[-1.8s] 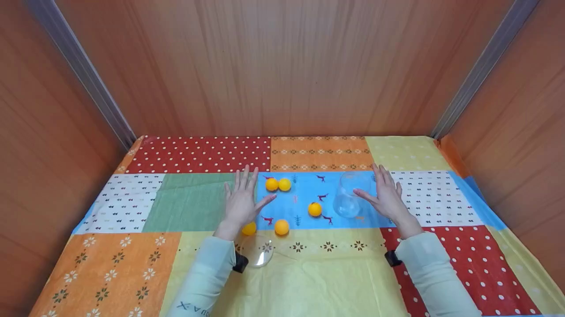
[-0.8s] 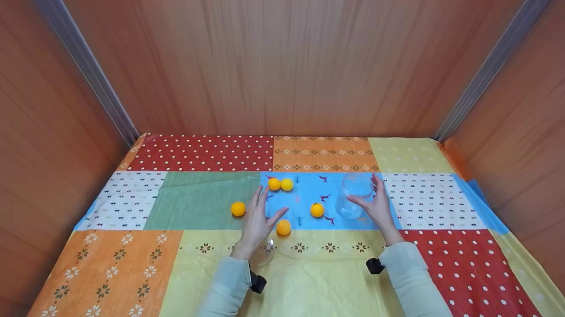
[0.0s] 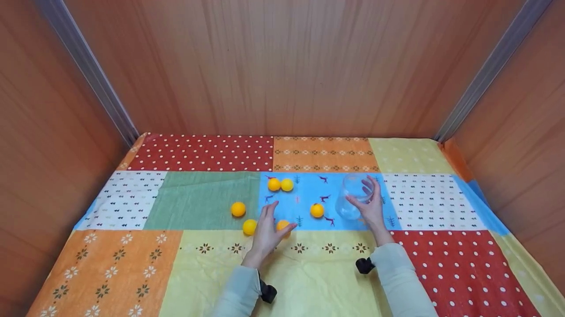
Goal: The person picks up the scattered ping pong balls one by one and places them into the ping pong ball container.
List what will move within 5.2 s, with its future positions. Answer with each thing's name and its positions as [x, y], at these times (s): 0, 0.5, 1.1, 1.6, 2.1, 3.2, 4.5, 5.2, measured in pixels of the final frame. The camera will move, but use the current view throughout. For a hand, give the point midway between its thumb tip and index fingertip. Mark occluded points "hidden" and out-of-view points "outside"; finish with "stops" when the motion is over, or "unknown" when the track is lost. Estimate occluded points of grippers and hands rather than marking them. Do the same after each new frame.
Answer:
orange ping pong ball: [283, 228] [283, 228] [283, 228] [284, 225] [294, 212] [334, 186] [356, 194] [346, 198]
left hand: [283, 212] [284, 221] [282, 228] [284, 223] [293, 210] [333, 186] [351, 177] [334, 183]

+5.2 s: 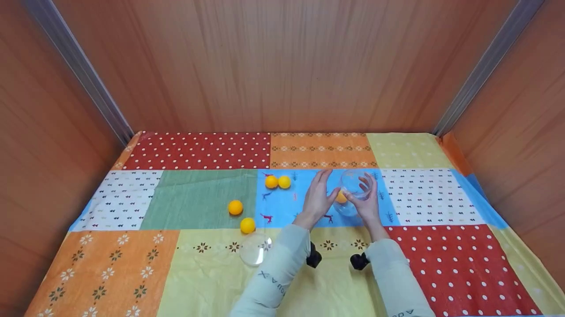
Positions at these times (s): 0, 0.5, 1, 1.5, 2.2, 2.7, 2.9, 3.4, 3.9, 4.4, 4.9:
orange ping pong ball: [315, 207] [315, 207] [315, 207] [315, 207] [318, 201] [328, 193] [333, 188] [348, 181] [354, 185] [352, 205] [352, 205]
left hand: [332, 179] [323, 189] [318, 200] [316, 204] [319, 199] [329, 191] [335, 187] [350, 179] [356, 176] [350, 177] [334, 185]

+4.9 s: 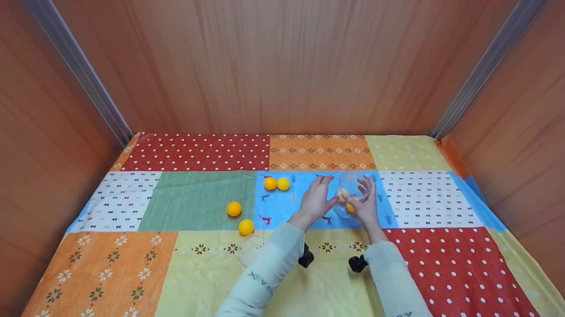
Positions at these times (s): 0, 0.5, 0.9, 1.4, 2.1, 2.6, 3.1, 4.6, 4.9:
orange ping pong ball: [246, 227] [246, 227] [246, 227] [246, 227] [246, 227] [246, 227] [253, 222] [317, 191] [329, 187]
left hand: [333, 187] [310, 191] [289, 196] [267, 206] [251, 221] [248, 224] [254, 221] [318, 190] [331, 186]

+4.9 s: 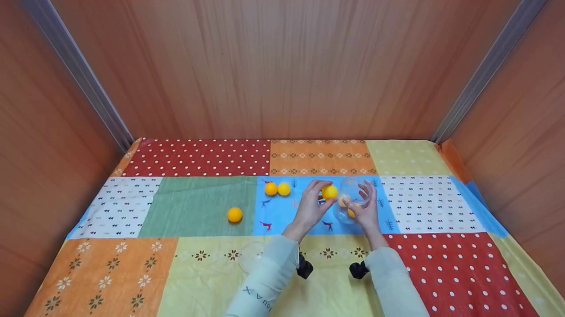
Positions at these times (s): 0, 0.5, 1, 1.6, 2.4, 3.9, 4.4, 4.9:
orange ping pong ball: [329, 192] [348, 188] [345, 195] [343, 207] stops
orange ping pong ball: [235, 215] [235, 215] [235, 215] [235, 215] [235, 215] [236, 215] [239, 212] [253, 208]
left hand: [331, 191] [349, 185] [345, 184] [318, 188] [265, 199] [236, 212] [239, 211] [255, 206]

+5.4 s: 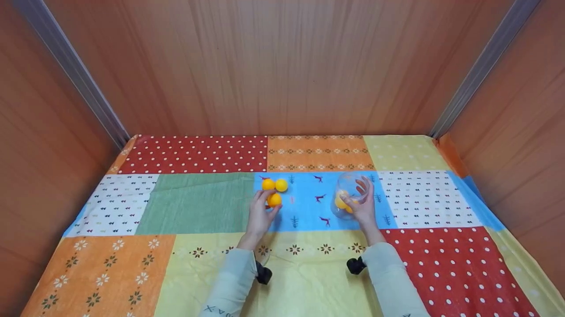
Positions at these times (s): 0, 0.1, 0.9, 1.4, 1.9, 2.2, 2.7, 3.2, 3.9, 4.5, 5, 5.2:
orange ping pong ball: [275, 201] [279, 199] [316, 189] [339, 184] [350, 181] [354, 191] stops
left hand: [275, 198] [280, 197] [318, 187] [341, 183] [352, 179] [347, 177] [324, 178] [296, 176] [273, 180] [270, 185] stops

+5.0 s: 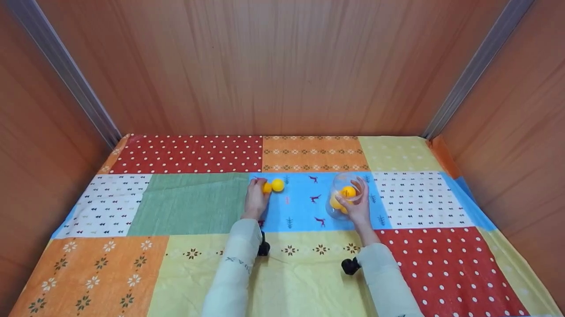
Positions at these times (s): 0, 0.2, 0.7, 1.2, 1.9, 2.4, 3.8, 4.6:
orange ping pong ball: [266, 188] [266, 186] [270, 178] [285, 175] [313, 183] [334, 184] [345, 194] [345, 194]
left hand: [265, 186] [265, 184] [270, 177] [285, 176] [314, 182] [335, 184] [325, 179] [292, 181]

